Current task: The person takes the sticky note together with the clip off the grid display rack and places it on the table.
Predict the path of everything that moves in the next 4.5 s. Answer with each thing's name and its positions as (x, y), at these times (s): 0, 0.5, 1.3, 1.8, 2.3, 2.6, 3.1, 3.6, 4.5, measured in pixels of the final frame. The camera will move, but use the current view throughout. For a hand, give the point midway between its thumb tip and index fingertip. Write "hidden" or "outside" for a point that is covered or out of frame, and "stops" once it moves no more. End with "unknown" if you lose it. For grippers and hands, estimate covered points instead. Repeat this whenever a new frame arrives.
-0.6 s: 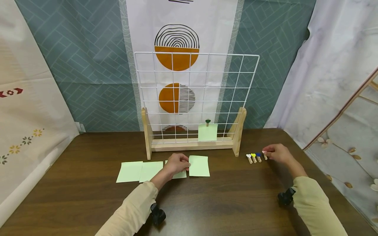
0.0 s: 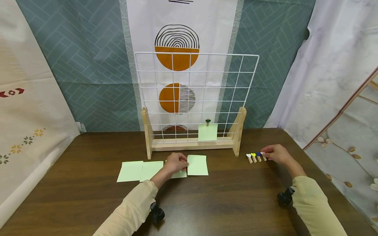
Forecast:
left hand: (186, 164) (184, 161) (180, 147) (192, 135) (196, 130) (196, 130) (197, 131) (197, 130) (195, 134)
right hand: (262, 154) (263, 150) (242, 135) (217, 123) (207, 118) (206, 118) (205, 119) (206, 119) (208, 117)

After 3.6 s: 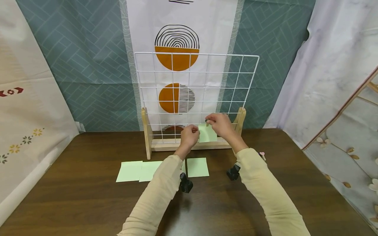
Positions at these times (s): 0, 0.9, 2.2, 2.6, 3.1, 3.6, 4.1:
light green sticky note: (207, 133) (206, 136) (220, 161) (221, 163) stops
wooden clip with dark green heart: (207, 123) (210, 120) (237, 132) (251, 141) (264, 147) (269, 154) (268, 156)
left hand: (197, 131) (195, 134) (208, 160) (209, 162) (206, 164) stops
right hand: (205, 120) (208, 117) (235, 130) (249, 136) (262, 143) (266, 150) (267, 152)

